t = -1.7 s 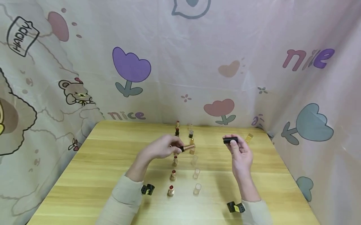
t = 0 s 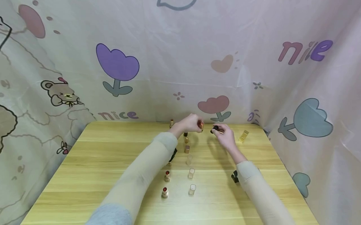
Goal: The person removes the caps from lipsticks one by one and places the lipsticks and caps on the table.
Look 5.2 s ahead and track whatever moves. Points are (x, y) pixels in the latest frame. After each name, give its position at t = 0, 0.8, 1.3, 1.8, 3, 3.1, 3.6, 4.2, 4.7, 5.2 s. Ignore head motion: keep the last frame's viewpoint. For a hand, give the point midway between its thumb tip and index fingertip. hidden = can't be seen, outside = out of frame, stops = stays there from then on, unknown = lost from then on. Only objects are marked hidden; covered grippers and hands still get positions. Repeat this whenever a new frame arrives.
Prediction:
black and rose-gold lipstick: (201, 127) hidden hidden (196, 133) stops
gold lipstick body: (241, 139) (241, 139) (241, 139) hidden (240, 140) (238, 139) (229, 132) (221, 128) (220, 126) (217, 125)
gold square lipstick cap: (244, 134) (244, 134) (244, 134) (244, 134) (244, 135) (243, 134) (234, 129) (227, 126) (226, 124) (225, 123)
right hand: (210, 128) (207, 132) (209, 131) (226, 124) (243, 134) (242, 133) (234, 127) (226, 124) (225, 123) (224, 122)

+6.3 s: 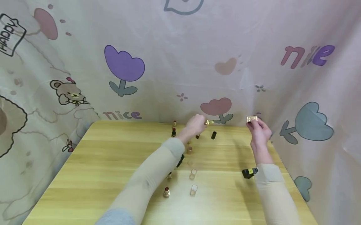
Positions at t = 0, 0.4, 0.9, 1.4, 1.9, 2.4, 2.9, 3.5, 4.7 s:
gold lipstick body: (209, 122) (207, 120) (205, 126) (204, 132) (201, 140) (199, 145) stops
gold square lipstick cap: (252, 119) (238, 123) (225, 129) (221, 135) (216, 141) (215, 144) stops
left hand: (204, 125) (205, 122) (205, 128) (200, 136) (196, 140) (196, 145) (196, 145) (187, 128) unknown
right hand: (248, 118) (234, 123) (221, 129) (215, 135) (212, 142) (212, 146) (211, 144) (219, 131) unknown

